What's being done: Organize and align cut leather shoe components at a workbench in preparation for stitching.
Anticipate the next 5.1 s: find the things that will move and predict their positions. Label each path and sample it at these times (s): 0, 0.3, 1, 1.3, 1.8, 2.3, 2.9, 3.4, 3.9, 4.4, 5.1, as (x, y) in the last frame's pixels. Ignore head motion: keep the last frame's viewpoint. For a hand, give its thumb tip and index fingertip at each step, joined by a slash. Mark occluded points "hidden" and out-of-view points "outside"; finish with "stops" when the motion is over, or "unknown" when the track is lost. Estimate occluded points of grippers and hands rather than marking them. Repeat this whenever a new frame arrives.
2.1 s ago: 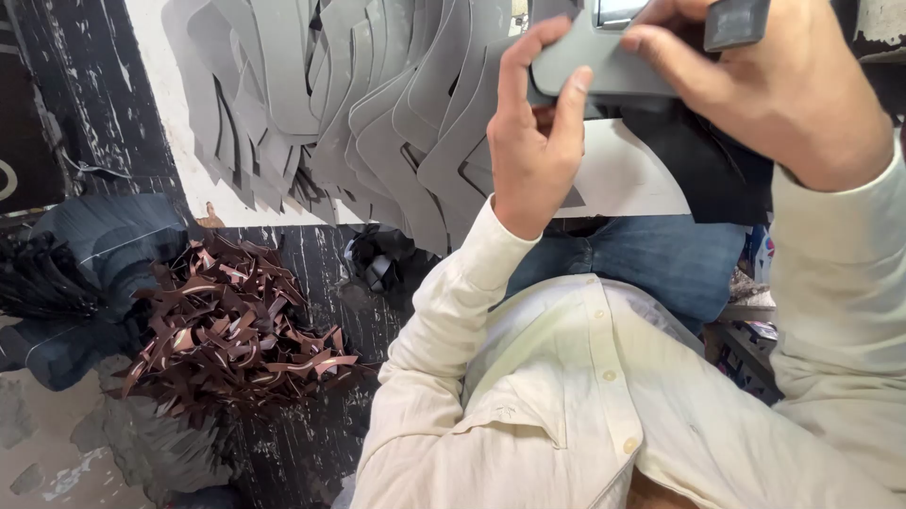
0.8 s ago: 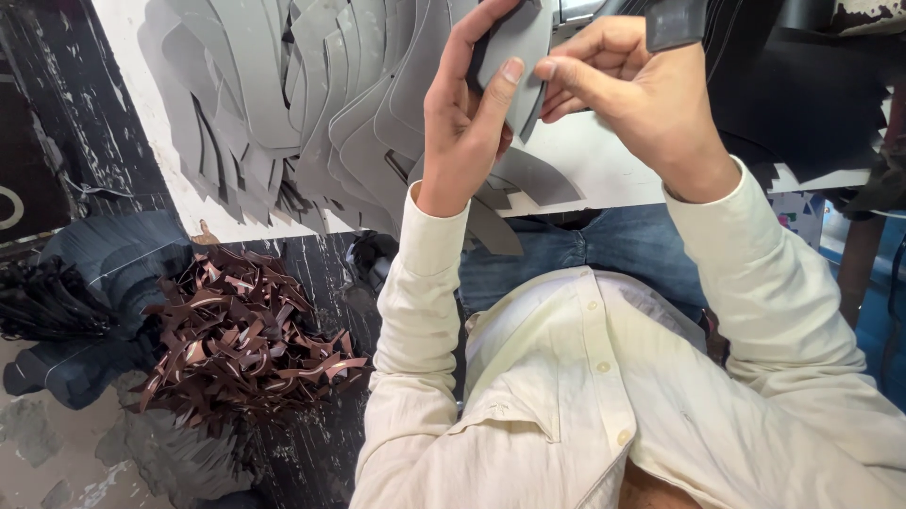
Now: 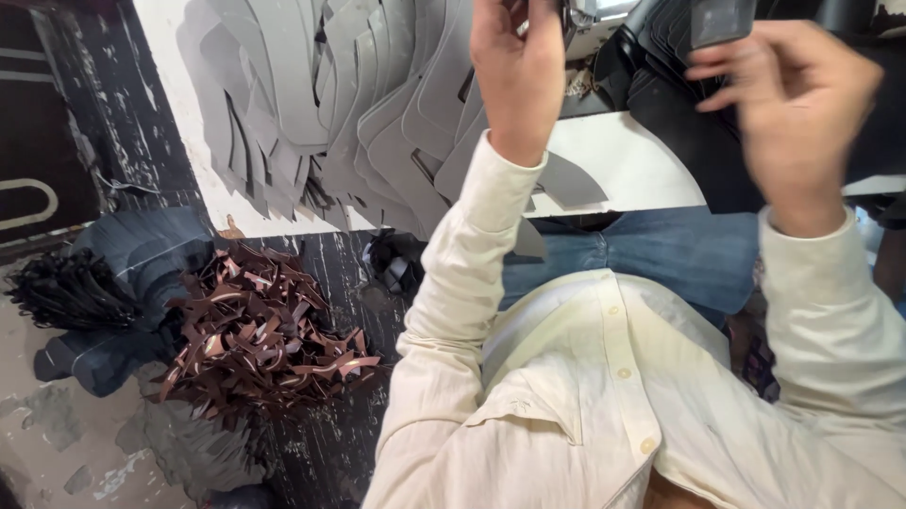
curved grey leather piece: hidden (492, 95) (503, 131) (526, 167) (559, 125) (536, 115) (571, 115) (599, 68) (602, 65) (553, 71) (562, 30)
black leather piece: hidden (800, 81) (570, 116) (566, 186) (522, 87) (498, 40) (524, 51) (610, 106) (530, 3) (516, 41) (507, 21)
left hand: outside (498, 129)/(469, 94) (473, 167)/(473, 149) (490, 118)/(528, 84) (552, 85)/(557, 36) (532, 27)/(535, 12) (566, 36)/(540, 4) (576, 81)/(552, 41) outside (538, 44)/outside (540, 14)/outside
right hand: (736, 34)/(720, 31) (809, 105)/(832, 94) (555, 167)/(551, 160) (574, 221)/(556, 212) (534, 209)/(529, 205) (528, 186)/(527, 183) (589, 118)/(580, 114) (640, 40)/(649, 35) (619, 46)/(631, 47) (581, 76)/(572, 78) (580, 34)/(574, 41)

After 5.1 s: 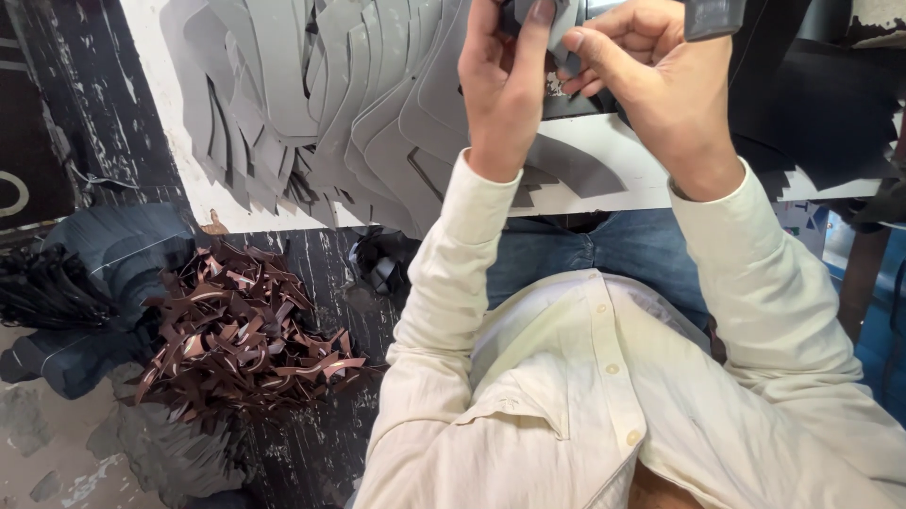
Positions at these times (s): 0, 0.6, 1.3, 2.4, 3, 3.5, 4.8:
curved grey leather piece: hidden (494, 122) (494, 122) (494, 122) (504, 118) (458, 182) (531, 163)
black leather piece: hidden hidden (735, 42) (760, 23) (754, 73) (626, 136) (490, 125)
left hand: (542, 11)/outside (507, 74)/(477, 33) (483, 170)/(462, 146) (502, 153)/(483, 130) (506, 121)/(470, 115) (429, 198)/(438, 190) (531, 113)/(531, 83)
right hand: (584, 31)/(577, 38) (718, 124)/(762, 78) (647, 157)/(726, 43) (756, 75)/(794, 49) (763, 71)/(804, 59) (637, 154)/(630, 149) (510, 246)/(502, 238)

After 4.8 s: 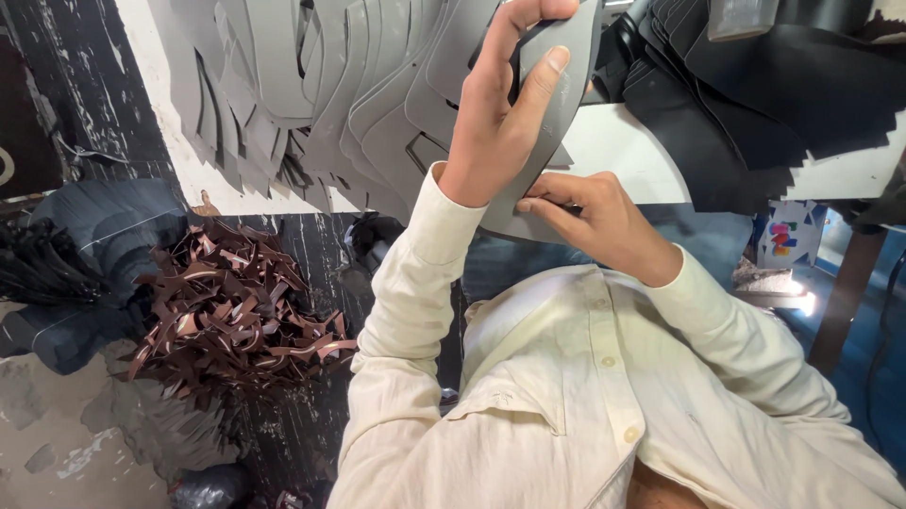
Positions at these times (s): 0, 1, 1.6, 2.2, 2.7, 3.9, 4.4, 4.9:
curved grey leather piece: (555, 120) (543, 116) (574, 70) (623, 58) (582, 83) (582, 26) hidden hidden
black leather piece: (515, 78) (520, 15) (540, 95) outside outside outside hidden hidden
left hand: (563, 59)/(564, 28) (562, 9)/outside (586, 98)/(563, 39) outside outside (570, 9)/outside outside (472, 62)/(453, 44)
right hand: (530, 205)/(522, 199) (556, 152)/(548, 140) (628, 58)/(631, 50) (641, 39)/(645, 31) (609, 71)/(602, 72) (609, 19)/(606, 23) (774, 4)/outside (762, 45)/(765, 51)

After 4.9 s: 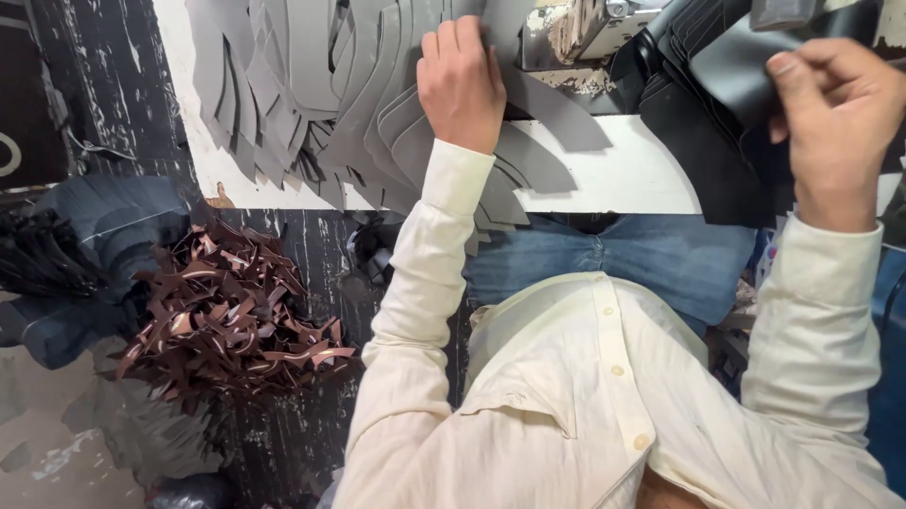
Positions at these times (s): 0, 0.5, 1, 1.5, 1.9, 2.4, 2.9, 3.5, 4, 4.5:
curved grey leather piece: (517, 78) (532, 88) (520, 112) (564, 153) (557, 153) (562, 163) (578, 125) (554, 121) (588, 115) (614, 61)
black leather piece: (743, 71) (687, 92) (618, 93) (599, 141) (596, 140) (534, 182) (549, 82) (534, 46) (553, 51) (557, 80)
left hand: (493, 60)/(476, 40) (505, 58)/(486, 30) (480, 153)/(481, 134) (551, 132)/(565, 160) (542, 145)/(566, 147) (532, 92)/(573, 57) (577, 94)/(588, 59) (576, 42)/outside (591, 47)/(576, 1) (599, 80)/(579, 24)
right hand: (777, 57)/(779, 64) (711, 89)/(710, 90) (576, 134)/(576, 133) (596, 178)/(586, 173) (584, 184)/(580, 180) (595, 226)/(580, 212) (546, 209)/(537, 204) (551, 176)/(550, 170) (607, 133)/(598, 124) (654, 49)/(668, 31)

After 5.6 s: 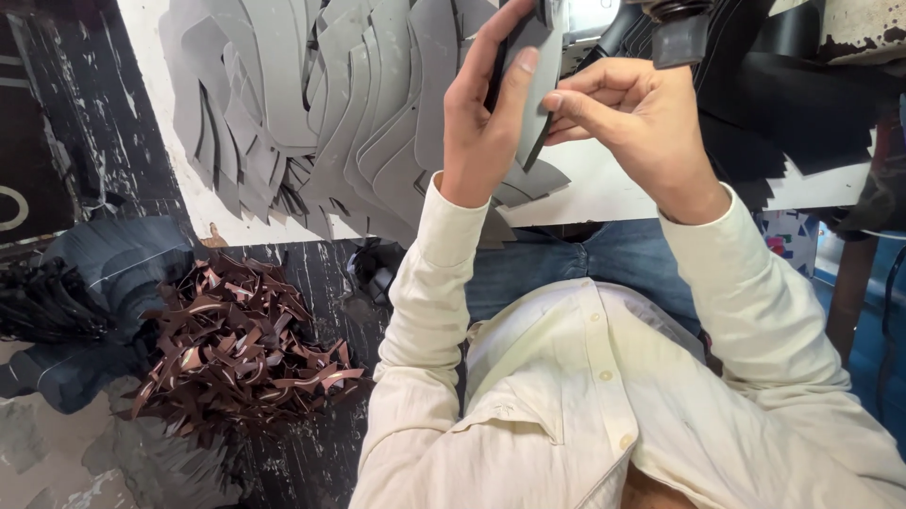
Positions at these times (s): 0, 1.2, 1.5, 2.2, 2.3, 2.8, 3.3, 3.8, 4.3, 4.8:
curved grey leather piece: hidden (450, 125) (427, 134) (530, 167) (538, 165) (542, 113) (530, 84) (535, 135) (545, 97) (579, 84)
black leather piece: hidden (771, 61) (711, 94) (510, 207) (512, 225) (504, 86) (500, 67) (503, 60) (511, 126) (515, 26)
left hand: (524, 56)/(521, 14) (459, 125)/(420, 113) (403, 121)/(394, 111) (499, 115)/(530, 93) (513, 109)/(541, 81) (536, 75)/(541, 41) (559, 69)/(524, 9) (546, 51)/(532, 8) (557, 118)/(526, 67) (529, 31)/(525, 2)
right hand: (561, 97)/(553, 98) (777, 93)/(787, 87) unknown

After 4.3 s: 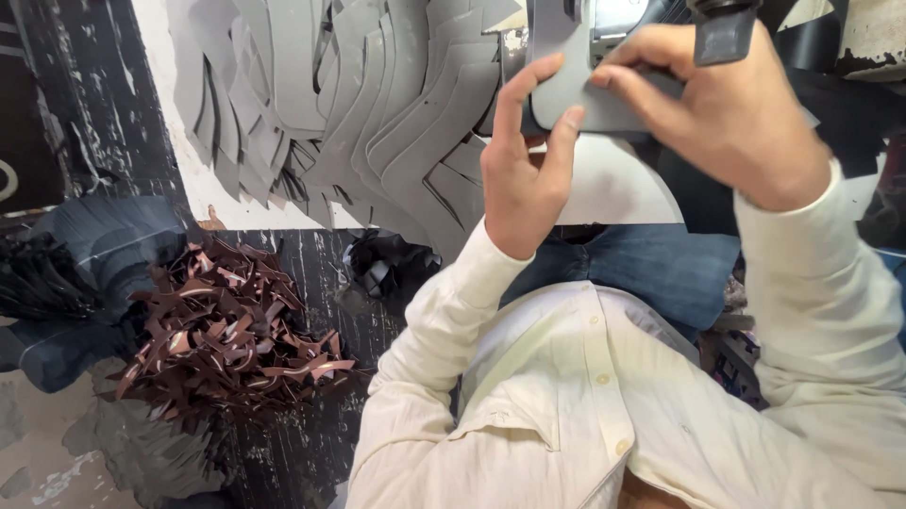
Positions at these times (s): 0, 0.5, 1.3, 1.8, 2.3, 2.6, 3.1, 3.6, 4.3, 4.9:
curved grey leather piece: (569, 92) (602, 82) (558, 83) (585, 42) (568, 30) hidden hidden hidden hidden hidden
black leather piece: (532, 120) (542, 20) (521, 75) (534, 37) hidden hidden hidden hidden hidden hidden
curved grey leather piece: hidden hidden hidden hidden hidden (478, 98) (496, 144) (537, 129) (577, 110) (550, 106)
black leather piece: hidden hidden hidden hidden (786, 68) (769, 74) (543, 135) (499, 101) (532, 107) (521, 46)
left hand: (578, 115)/(551, 62) (555, 27)/outside (551, 70)/(547, 22) (570, 30)/(570, 17) (517, 44)/(511, 21) (472, 135)/(451, 109) (492, 130)/(472, 104) (517, 141)/(527, 141) (570, 87)/(573, 39) (560, 29)/outside
right hand: (609, 77)/(611, 66) (620, 81)/(625, 74) (591, 82)/(581, 84) (610, 56)/(601, 63) (770, 98)/(783, 90) (813, 91)/(799, 81) (522, 194)/(520, 181) (550, 177)/(547, 171) (543, 211)/(529, 207) (530, 193)/(526, 188)

